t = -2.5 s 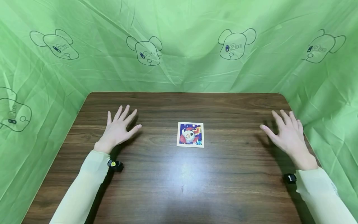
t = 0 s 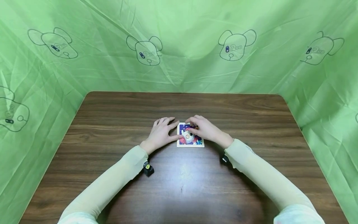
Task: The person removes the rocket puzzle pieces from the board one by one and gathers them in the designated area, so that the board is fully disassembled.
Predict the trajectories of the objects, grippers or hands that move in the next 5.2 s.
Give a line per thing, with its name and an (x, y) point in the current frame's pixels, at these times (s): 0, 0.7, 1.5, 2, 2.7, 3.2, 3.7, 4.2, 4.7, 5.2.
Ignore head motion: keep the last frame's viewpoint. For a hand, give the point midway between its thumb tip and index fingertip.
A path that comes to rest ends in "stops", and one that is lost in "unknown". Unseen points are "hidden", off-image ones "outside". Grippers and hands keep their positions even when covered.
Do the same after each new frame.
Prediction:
dark blue corner puzzle piece: (183, 127) (183, 128) (184, 128) (184, 127) (184, 127) (191, 124) (208, 121) (217, 123) stops
right hand: (186, 127) (182, 130) (182, 130) (182, 130) (183, 128) (190, 126) (209, 123) (218, 124) stops

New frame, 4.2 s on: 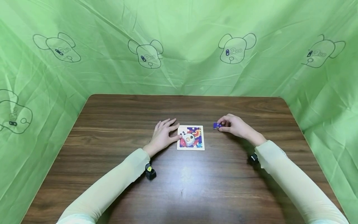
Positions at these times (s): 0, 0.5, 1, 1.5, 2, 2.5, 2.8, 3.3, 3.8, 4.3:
right hand: (219, 127) (219, 127) (219, 127) (212, 125) (196, 130) (188, 134) stops

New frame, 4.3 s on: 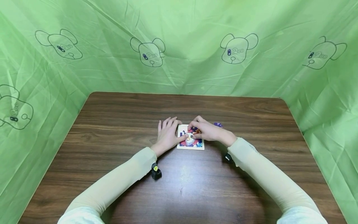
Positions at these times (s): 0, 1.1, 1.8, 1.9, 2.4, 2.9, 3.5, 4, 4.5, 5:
red and blue edge puzzle piece: (191, 130) (193, 129) (202, 126) (208, 126) (223, 124) (229, 127) stops
right hand: (190, 134) (191, 131) (203, 128) (209, 126) (224, 123) (231, 126) (230, 127) (230, 127) (226, 125) (208, 129)

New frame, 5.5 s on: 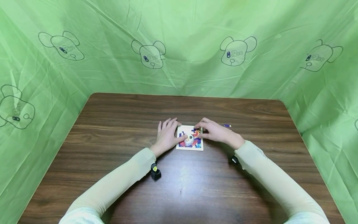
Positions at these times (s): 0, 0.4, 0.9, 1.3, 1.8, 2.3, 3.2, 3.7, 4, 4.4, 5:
orange and blue corner puzzle piece: (197, 131) (197, 131) (197, 131) (197, 130) (197, 131) (197, 131) (198, 132) (208, 129) (219, 127) (231, 126) (238, 128)
right hand: (195, 133) (194, 133) (194, 133) (194, 133) (194, 133) (197, 132) (199, 133) (210, 130) (222, 128) (234, 126) (240, 129)

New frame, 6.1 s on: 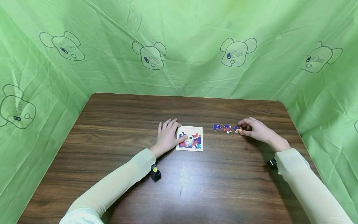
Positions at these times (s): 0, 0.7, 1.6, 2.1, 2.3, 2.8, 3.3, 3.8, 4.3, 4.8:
right hand: (240, 129) (218, 132) (197, 140) (197, 140) (197, 140) (192, 140) (185, 138) stops

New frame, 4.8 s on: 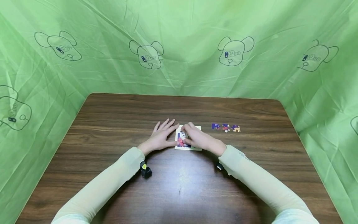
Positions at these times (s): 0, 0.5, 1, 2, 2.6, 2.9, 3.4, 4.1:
white, red and blue edge puzzle piece: (182, 136) (181, 136) (182, 136) (192, 134) (210, 136) (214, 138) stops
right hand: (182, 136) (182, 136) (181, 136) (194, 134) (212, 137) (217, 139) stops

